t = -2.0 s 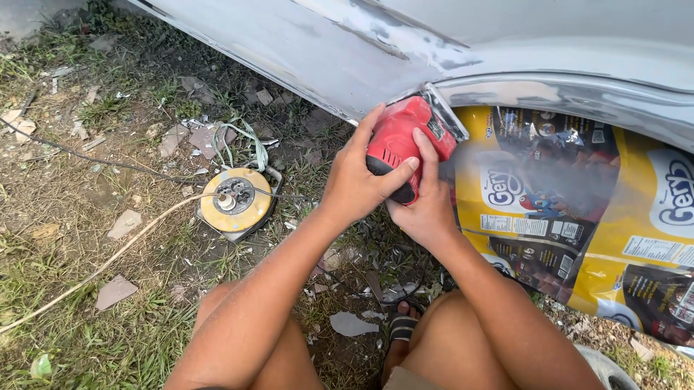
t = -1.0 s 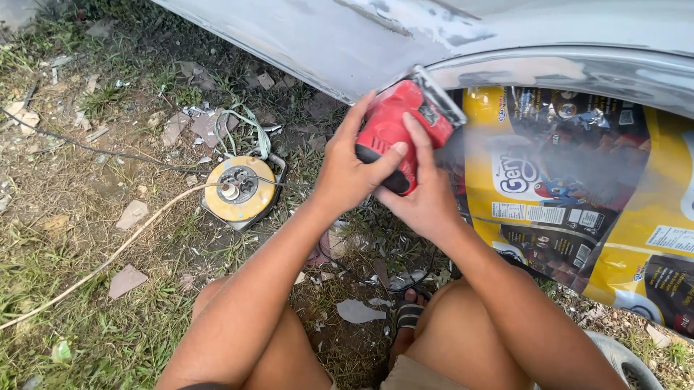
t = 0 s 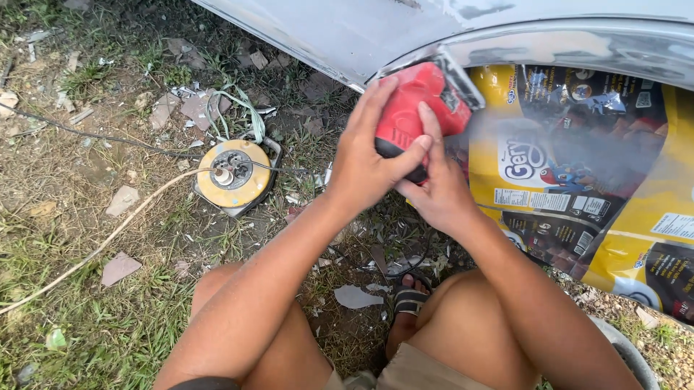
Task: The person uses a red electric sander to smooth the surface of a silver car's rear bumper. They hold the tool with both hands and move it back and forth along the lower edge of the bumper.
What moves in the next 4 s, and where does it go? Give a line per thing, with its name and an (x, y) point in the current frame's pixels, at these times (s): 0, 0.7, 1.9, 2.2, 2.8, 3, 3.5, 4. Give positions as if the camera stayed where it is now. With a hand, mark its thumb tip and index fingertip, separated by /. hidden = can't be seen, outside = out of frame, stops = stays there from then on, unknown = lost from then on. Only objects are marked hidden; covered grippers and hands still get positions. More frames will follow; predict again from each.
red electric sander: (422, 109) (391, 111) (396, 109) (439, 109) (375, 106) (359, 106) (410, 106) (376, 107)
left hand: (428, 142)/(396, 78) (383, 132)/(363, 81) (389, 130)/(367, 83) (432, 139)/(407, 85) (365, 125)/(345, 80) (346, 121)/(327, 82) (402, 132)/(379, 86) (367, 126)/(350, 88)
right hand: (391, 183)/(423, 105) (361, 171)/(382, 104) (368, 172)/(388, 103) (411, 176)/(438, 103) (347, 165)/(363, 101) (336, 162)/(347, 99) (389, 175)/(407, 104) (357, 166)/(365, 105)

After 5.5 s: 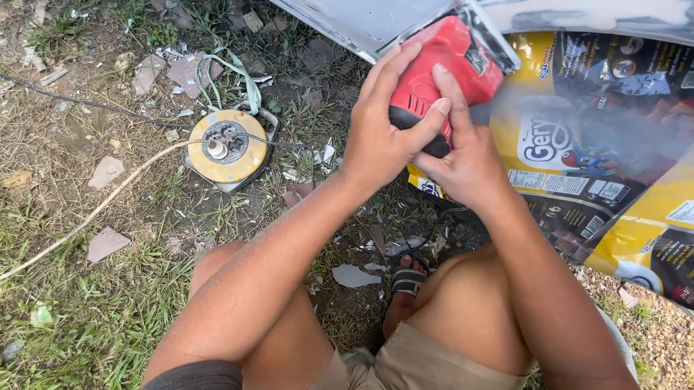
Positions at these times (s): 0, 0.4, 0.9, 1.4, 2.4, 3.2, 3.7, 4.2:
red electric sander: (447, 76) (428, 71) (421, 71) (413, 71) (421, 72) (448, 71) (396, 74) (439, 73)
left hand: (440, 103)/(420, 48) (419, 95)/(399, 46) (412, 92)/(391, 45) (398, 94)/(382, 50) (406, 91)/(389, 47) (437, 97)/(416, 43) (382, 90)/(367, 47) (422, 94)/(405, 45)
right hand: (415, 151)/(442, 72) (393, 145)/(419, 65) (389, 144)/(414, 64) (376, 144)/(397, 66) (388, 142)/(407, 63) (401, 153)/(434, 65) (362, 149)/(379, 72) (402, 151)/(424, 67)

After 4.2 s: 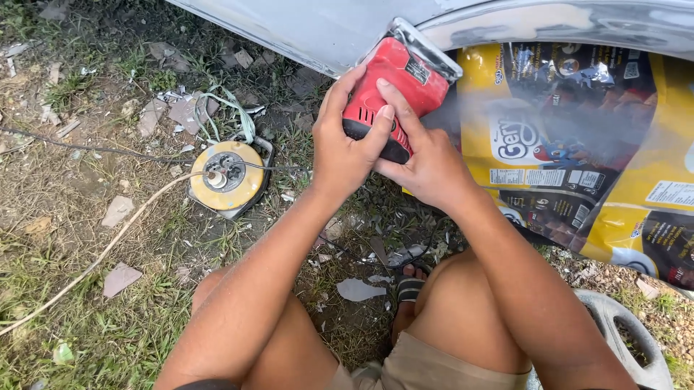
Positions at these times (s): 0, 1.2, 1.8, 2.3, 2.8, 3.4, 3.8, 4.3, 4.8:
red electric sander: (398, 90) (401, 87) (390, 96) (382, 98) (430, 88) (376, 96) (414, 84) (407, 82) (361, 97)
left hand: (383, 111)/(363, 69) (390, 109)/(366, 65) (381, 119)/(357, 80) (373, 116)/(348, 79) (423, 111)/(398, 63) (360, 116)/(342, 80) (404, 108)/(379, 59) (395, 103)/(369, 51) (347, 103)/(328, 82)
right hand: (377, 164)/(385, 86) (381, 163)/(392, 82) (367, 171)/(374, 96) (366, 171)/(371, 94) (401, 167)/(424, 83) (359, 163)/(362, 95) (384, 167)/(402, 83) (377, 161)/(394, 78) (339, 165)/(342, 98)

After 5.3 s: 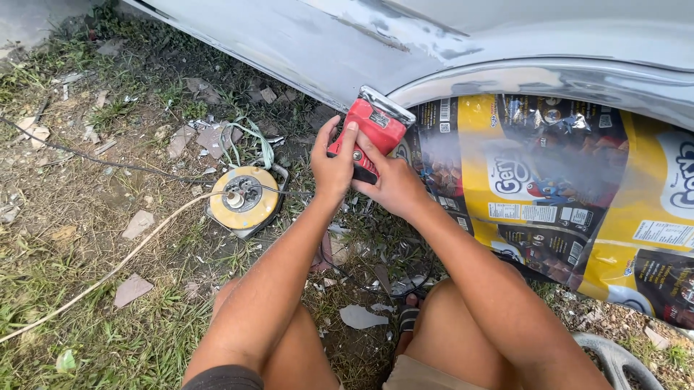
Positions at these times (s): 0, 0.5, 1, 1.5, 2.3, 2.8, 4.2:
red electric sander: (371, 132) (390, 127) (375, 138) (367, 128) (372, 125) (408, 130) (406, 138)
left hand: (356, 126)/(340, 117) (341, 109)/(347, 90) (322, 121)/(334, 105) (310, 107)/(325, 90) (310, 108)/(338, 90) (367, 114)/(382, 108) (368, 128)/(384, 139)
right hand: (352, 188)/(353, 134) (368, 184)/(377, 126) (356, 191)/(355, 141) (345, 183)/(351, 131) (351, 180)/(356, 125) (387, 187)/(428, 156) (384, 197)/(389, 187)

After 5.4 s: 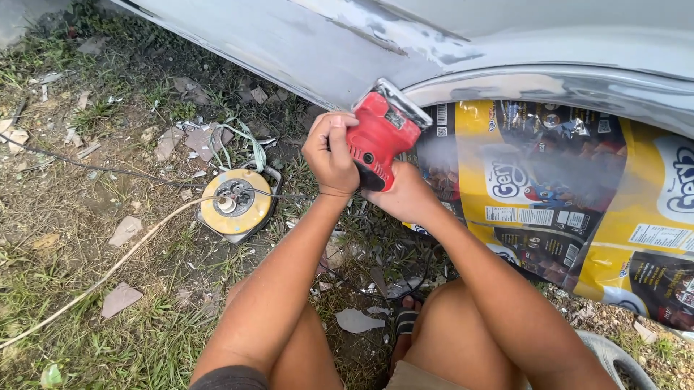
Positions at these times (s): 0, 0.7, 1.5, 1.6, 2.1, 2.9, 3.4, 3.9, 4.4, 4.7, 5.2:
red electric sander: (384, 133) (380, 131) (376, 141) (395, 136) (400, 134) (421, 128) (384, 140) (368, 144) (431, 122) (567, 112) (443, 118)
left hand: (336, 117)/(356, 128) (335, 113)/(355, 124) (338, 128)/(355, 134) (355, 126)/(373, 131) (368, 136)/(381, 133) (395, 153)/(405, 118) (351, 137)/(361, 132) (331, 137)/(338, 139) (417, 163)/(417, 122) outside/(680, 162) (420, 137)/(415, 154)
right hand: (365, 190)/(366, 186) (364, 189)/(361, 183) (372, 195)/(369, 192) (377, 193)/(377, 189) (384, 194)/(381, 192) (403, 198)/(405, 191) (381, 201)/(383, 199) (378, 195)/(378, 195) (401, 187)/(407, 192) (418, 199)/(421, 197) (422, 203)/(417, 192)

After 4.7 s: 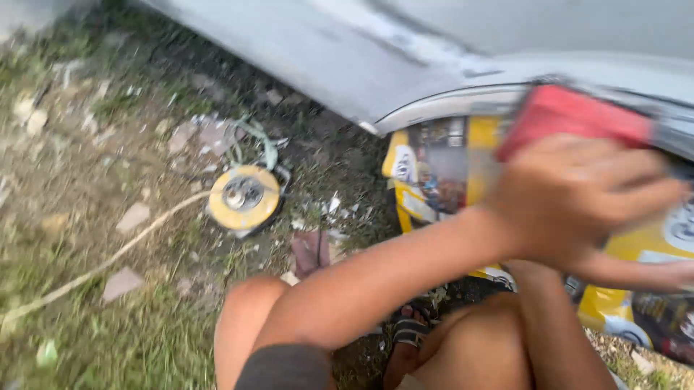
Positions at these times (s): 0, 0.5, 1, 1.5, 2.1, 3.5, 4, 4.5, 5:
red electric sander: (569, 135) (448, 133) (380, 152) (373, 154) (383, 148) (389, 146) (402, 148) (412, 156) (413, 172)
left hand: (693, 277)/(679, 190) (429, 150)/(423, 166) (342, 152)/(346, 171) (331, 154)/(336, 171) (349, 141)/(348, 168) (358, 140)/(352, 168) (385, 152)/(373, 177) (415, 156)/(401, 180) (405, 200)/(376, 200)
right hand: (417, 211)/(421, 210) (421, 215)/(417, 204) (383, 212)/(385, 210) (376, 209)/(371, 200) (382, 212)/(402, 205) (389, 213)/(388, 202) (406, 214)/(404, 203) (407, 222)/(412, 214) (405, 232)/(409, 217)

